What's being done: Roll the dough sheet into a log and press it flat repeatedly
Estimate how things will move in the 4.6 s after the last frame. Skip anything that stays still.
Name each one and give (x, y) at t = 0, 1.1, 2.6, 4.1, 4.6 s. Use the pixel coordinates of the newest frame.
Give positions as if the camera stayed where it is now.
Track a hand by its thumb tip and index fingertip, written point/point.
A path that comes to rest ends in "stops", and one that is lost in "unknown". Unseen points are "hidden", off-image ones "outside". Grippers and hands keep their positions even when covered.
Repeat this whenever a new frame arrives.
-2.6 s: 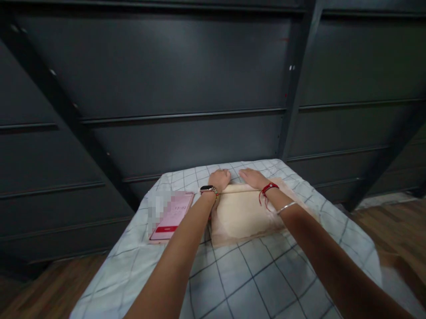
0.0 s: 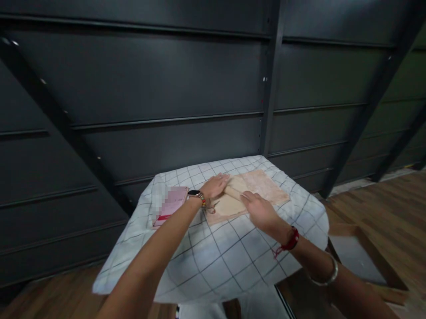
wooden rolling pin: (235, 193) (247, 183) (246, 181) (238, 196) (235, 188)
left hand: (228, 182)/(231, 179) (244, 167)/(247, 165) (250, 164)/(250, 161) (234, 187)/(235, 186) (233, 174)/(238, 170)
right hand: (253, 206)/(241, 201) (250, 188)/(249, 185) (251, 183)/(247, 180) (249, 201)/(244, 195) (244, 190)/(243, 183)

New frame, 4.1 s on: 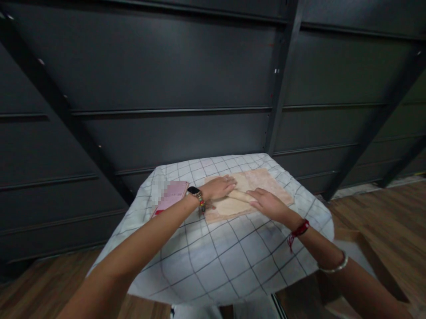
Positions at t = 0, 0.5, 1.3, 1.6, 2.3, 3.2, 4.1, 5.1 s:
wooden rolling pin: (240, 196) (237, 187) (238, 197) (241, 192) (245, 182) (226, 204) (218, 192) (221, 194)
left hand: (236, 186)/(237, 184) (236, 172)/(241, 168) (233, 191)/(237, 182) (237, 181)/(239, 178) (244, 163)/(245, 161) (220, 202)/(220, 194) (209, 177)/(207, 179) (225, 198)/(216, 191)
right hand: (252, 201)/(247, 195) (247, 190)/(246, 182) (245, 207)/(243, 196) (246, 196)/(248, 186) (252, 176)/(251, 179) (236, 204)/(230, 200) (219, 178)/(220, 180) (219, 183)/(215, 181)

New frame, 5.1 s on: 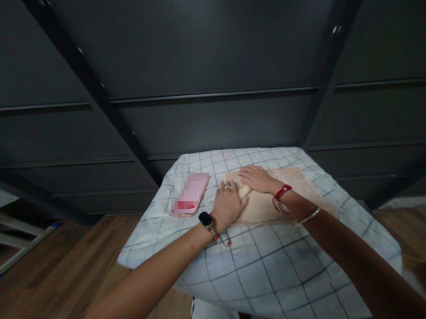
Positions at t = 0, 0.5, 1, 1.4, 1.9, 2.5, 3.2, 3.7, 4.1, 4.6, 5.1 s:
wooden rolling pin: (242, 192) (239, 188) (237, 185) (235, 183) (232, 182) (245, 193) (238, 179) (238, 178) (239, 187) (236, 174) (236, 183)
left hand: (247, 198)/(237, 188) (243, 191)/(233, 186) (241, 188)/(230, 184) (239, 185)/(228, 183) (235, 182)/(225, 186) (252, 204)/(248, 187) (232, 177)/(227, 180) (234, 178)/(229, 173) (250, 196)/(243, 181) (230, 169)/(225, 174) (244, 183)/(238, 172)
right hand: (241, 179)/(237, 176) (232, 174)/(228, 171) (229, 171)/(224, 168) (225, 170)/(221, 167) (218, 166)/(214, 164) (243, 180)/(237, 174) (231, 163)/(226, 159) (231, 163)/(228, 158) (246, 176)/(241, 172) (228, 159)/(224, 156) (240, 170)/(236, 165)

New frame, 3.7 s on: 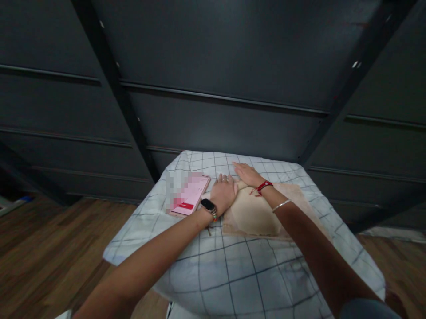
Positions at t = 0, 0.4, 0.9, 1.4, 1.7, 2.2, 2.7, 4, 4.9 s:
wooden rolling pin: (239, 185) (240, 195) (237, 181) (236, 191) (242, 196) (240, 182) (238, 179) (253, 188) (257, 217)
left hand: (236, 186)/(231, 180) (250, 207)/(245, 190) (232, 175)/(226, 179) (246, 193)/(241, 180) (256, 212)/(253, 195) (237, 177)/(231, 178) (230, 173)/(227, 173) (244, 169)/(242, 171) (249, 221)/(249, 207)
right hand: (235, 169)/(231, 164) (248, 186)/(243, 180) (232, 165)/(228, 161) (242, 178)/(238, 172) (255, 193)/(251, 186) (243, 174)/(242, 177) (241, 169)/(242, 173) (256, 180)/(255, 179) (268, 230)/(262, 214)

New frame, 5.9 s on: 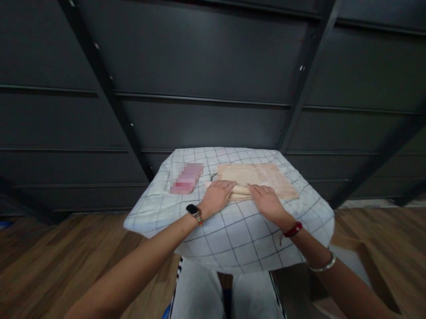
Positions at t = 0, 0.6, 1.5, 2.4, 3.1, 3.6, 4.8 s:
left hand: (232, 190)/(236, 184) (231, 195)/(236, 189) (231, 177)/(232, 179) (229, 176)/(231, 176) (229, 170)/(232, 171) (227, 173)/(230, 172) (222, 177)/(221, 180)
right hand: (255, 196)/(247, 187) (258, 199)/(247, 192) (249, 189)/(249, 188) (250, 189)/(249, 186) (252, 184)/(254, 186) (251, 191)/(251, 185) (257, 196)/(252, 186)

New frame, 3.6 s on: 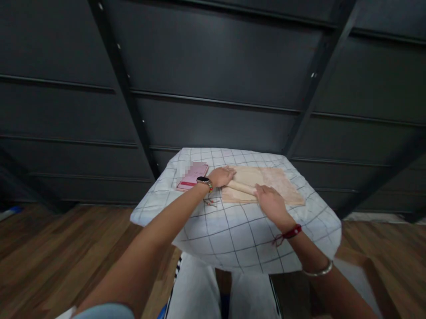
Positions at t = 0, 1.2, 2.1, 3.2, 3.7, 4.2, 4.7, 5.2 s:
wooden rolling pin: (242, 187) (241, 190) (243, 182) (265, 193) stops
left hand: (232, 175)/(235, 174) (228, 178)/(226, 181) (240, 172)/(238, 173) (264, 189)/(261, 187) (260, 188)/(258, 183) (261, 191)/(260, 187) (258, 190)/(257, 188) (262, 193)/(259, 191)
right hand: (255, 194)/(256, 188) (262, 200)/(257, 189) unknown

